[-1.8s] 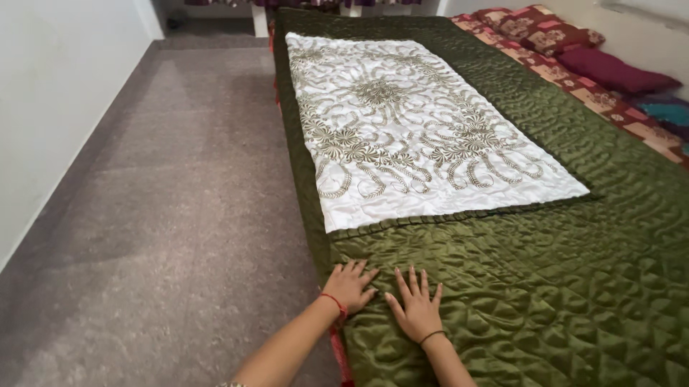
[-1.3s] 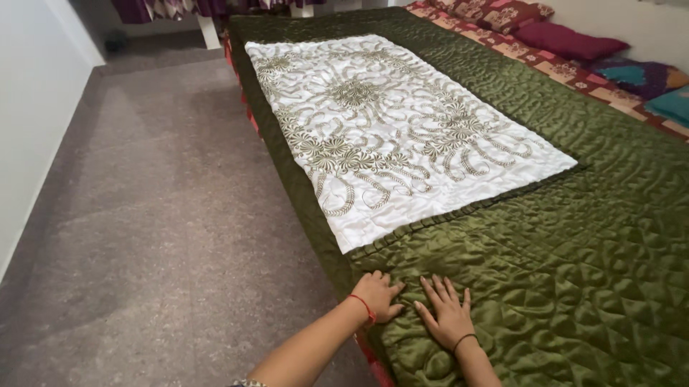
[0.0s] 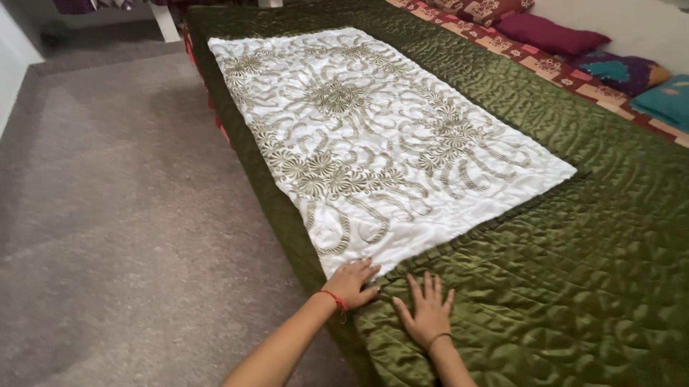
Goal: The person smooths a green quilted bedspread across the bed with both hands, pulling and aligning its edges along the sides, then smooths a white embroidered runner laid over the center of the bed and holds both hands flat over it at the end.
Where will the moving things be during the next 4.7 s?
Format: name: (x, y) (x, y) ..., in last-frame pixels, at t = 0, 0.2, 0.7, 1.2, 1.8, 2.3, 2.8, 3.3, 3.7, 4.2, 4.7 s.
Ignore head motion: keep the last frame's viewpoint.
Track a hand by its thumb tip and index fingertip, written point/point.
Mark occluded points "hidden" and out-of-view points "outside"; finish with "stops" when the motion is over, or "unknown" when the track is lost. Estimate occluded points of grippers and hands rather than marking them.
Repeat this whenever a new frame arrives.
green quilted bedspread: (522, 231) (522, 231) (522, 231) (528, 216) (534, 227) (531, 225) (535, 231) (517, 228) (512, 229) (503, 224) (504, 234)
white embroidered runner: (339, 100) (339, 100) (334, 97) (338, 94) (338, 88) (331, 93) (329, 96) (327, 86) (326, 83) (318, 91) (326, 103)
left hand: (378, 290)/(379, 265) (342, 257)/(335, 239) (323, 210)/(294, 210) (314, 211)/(319, 211) (329, 227)/(328, 226) (335, 216)/(337, 208) (324, 199)/(326, 195) (309, 176)/(316, 182) (296, 162)/(307, 167) (277, 172)/(275, 170) (265, 174)/(264, 177)
right hand: (395, 301)/(411, 273) (400, 305)/(414, 277) (389, 297)/(410, 271) (349, 296)/(373, 246) (366, 277)/(366, 260) (354, 307)/(352, 271) (364, 330)/(361, 313) (370, 301)/(365, 288) (340, 288)/(359, 261) (341, 278)/(341, 269) (327, 232)/(341, 206)

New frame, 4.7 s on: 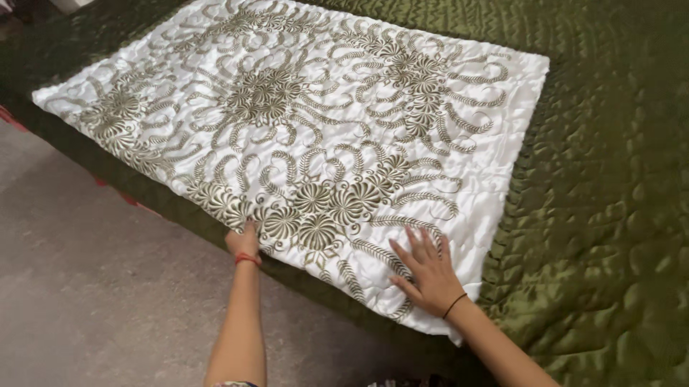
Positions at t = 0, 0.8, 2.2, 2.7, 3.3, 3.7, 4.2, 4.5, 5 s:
green quilted bedspread: (533, 172) (549, 196) (564, 176) stops
white embroidered runner: (263, 97) (275, 93) (277, 92) (277, 92) (277, 92) (277, 92) (277, 92) (281, 92) (285, 91)
left hand: (251, 222)/(247, 223) (252, 211)/(245, 214) (341, 207)/(333, 181) (290, 196)/(277, 176) (275, 186)/(264, 170) (226, 184)/(212, 169) (223, 181)/(178, 175) (221, 180)/(190, 196) (213, 188)/(198, 190)
right hand: (394, 278)/(394, 241) (524, 379)/(557, 357) (381, 226)/(391, 194) (368, 219)/(373, 194) (342, 208)/(348, 182) (299, 237)/(308, 200) (294, 266)/(307, 224) (295, 259)/(305, 225) (293, 253)/(289, 237)

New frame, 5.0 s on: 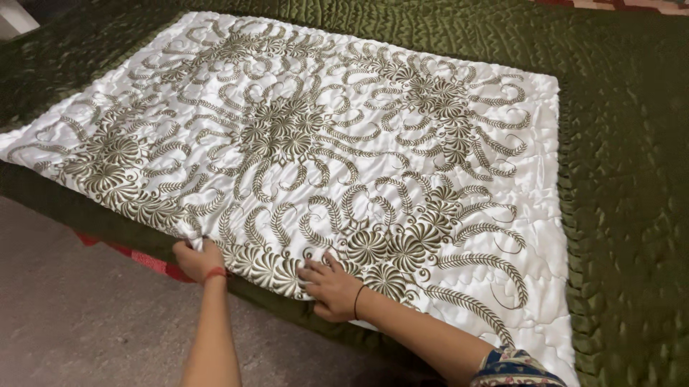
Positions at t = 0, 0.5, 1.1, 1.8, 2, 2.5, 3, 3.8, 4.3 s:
green quilted bedspread: (576, 191) (576, 189) (579, 187) (447, 25) (447, 25) (426, 30) (425, 40) (397, 13) (344, 18)
left hand: (207, 241)/(190, 245) (203, 225)/(185, 239) (199, 235)/(176, 239) (198, 242)/(176, 230) (192, 241)/(170, 226) (173, 221)/(158, 215) (174, 220)/(153, 216) (169, 221)/(152, 211) (148, 214)/(132, 225)
right hand: (318, 306)/(309, 288) (306, 314)/(308, 280) (296, 304)/(289, 285) (303, 256)/(292, 225) (293, 251)/(283, 220) (252, 291)/(239, 244) (239, 263)/(237, 245) (244, 225)/(253, 199) (194, 263)/(195, 214)

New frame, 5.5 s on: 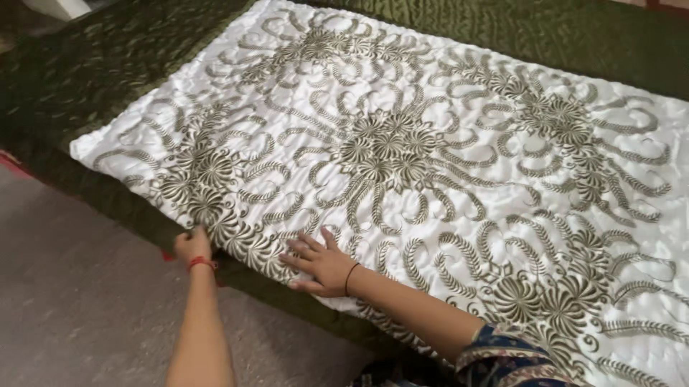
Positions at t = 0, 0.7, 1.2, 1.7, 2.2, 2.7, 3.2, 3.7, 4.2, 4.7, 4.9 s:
green quilted bedspread: (549, 45) (426, 15) (378, 13) outside outside stops
white embroidered runner: (389, 151) (385, 156) (373, 160) (379, 157) (396, 157) stops
left hand: (200, 222)/(193, 230) (198, 219)/(187, 230) (163, 215)/(163, 222) (154, 200)/(153, 208) (140, 182)/(105, 177) (133, 189)/(115, 174) (246, 176)/(235, 154) (194, 163)/(169, 148) (261, 190)/(248, 165) (209, 179)/(199, 155) (181, 186)/(169, 165)
right hand: (295, 286)/(283, 256) (260, 262)/(257, 218) (221, 259)/(209, 240) (223, 251)/(209, 236) (197, 223)/(185, 191) (185, 212)/(177, 182) (252, 167)/(257, 144) (259, 171)/(263, 148) (291, 177)/(304, 155) (233, 185)/(233, 159) (226, 186)/(225, 162)

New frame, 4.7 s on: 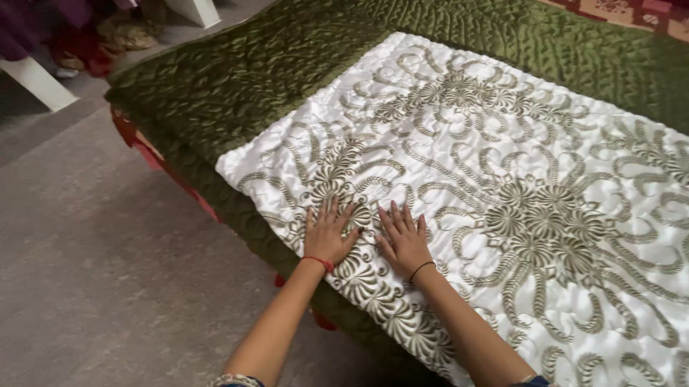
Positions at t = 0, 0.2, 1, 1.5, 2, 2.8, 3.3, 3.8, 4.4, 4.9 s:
green quilted bedspread: (576, 67) (576, 67) (576, 67) (576, 67) (576, 67) (576, 67) (332, 22) (315, 21) (338, 14) (330, 14)
white embroidered runner: (547, 228) (547, 228) (547, 228) (547, 228) (547, 228) (547, 228) (491, 205) (474, 192) (494, 185) (484, 178)
left hand: (357, 228)/(349, 200) (324, 228)/(314, 202) (303, 207)/(291, 184) (294, 192)/(279, 182) (255, 171)/(243, 161) (236, 167)/(226, 164) (217, 170)/(213, 171) (215, 150)/(199, 150) (216, 155)/(207, 154) (222, 151)/(221, 140)
right hand: (378, 239)/(382, 210) (372, 238)/(373, 211) (342, 192)/(344, 166) (331, 183)/(340, 175) (318, 182)/(320, 167) (272, 208)/(276, 202) (275, 212)/(276, 204) (266, 220)/(271, 209) (268, 215)/(269, 208) (263, 176)/(272, 147)

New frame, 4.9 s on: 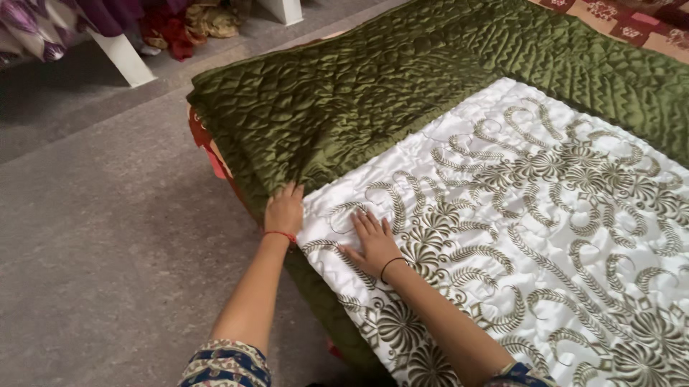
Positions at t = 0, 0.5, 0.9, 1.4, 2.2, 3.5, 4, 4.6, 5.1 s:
green quilted bedspread: (458, 73) (371, 42) (324, 38) (351, 23) outside outside outside outside outside
white embroidered runner: (651, 357) (595, 341) (585, 324) stops
left hand: (298, 200)/(298, 186) (288, 199)/(287, 200) (282, 179)/(271, 173) (276, 181)/(274, 175) (270, 157)/(250, 155) (269, 145)/(266, 151) (263, 131)/(255, 142) (248, 125)/(245, 131) (244, 117)/(234, 107)
right hand: (340, 248)/(355, 212) (326, 243)/(322, 227) (303, 241)/(319, 222) (321, 241)/(321, 235) (315, 201)/(332, 186) (298, 162)/(317, 137) (296, 159)/(309, 138) (298, 150)/(300, 145) (272, 146)/(287, 124)

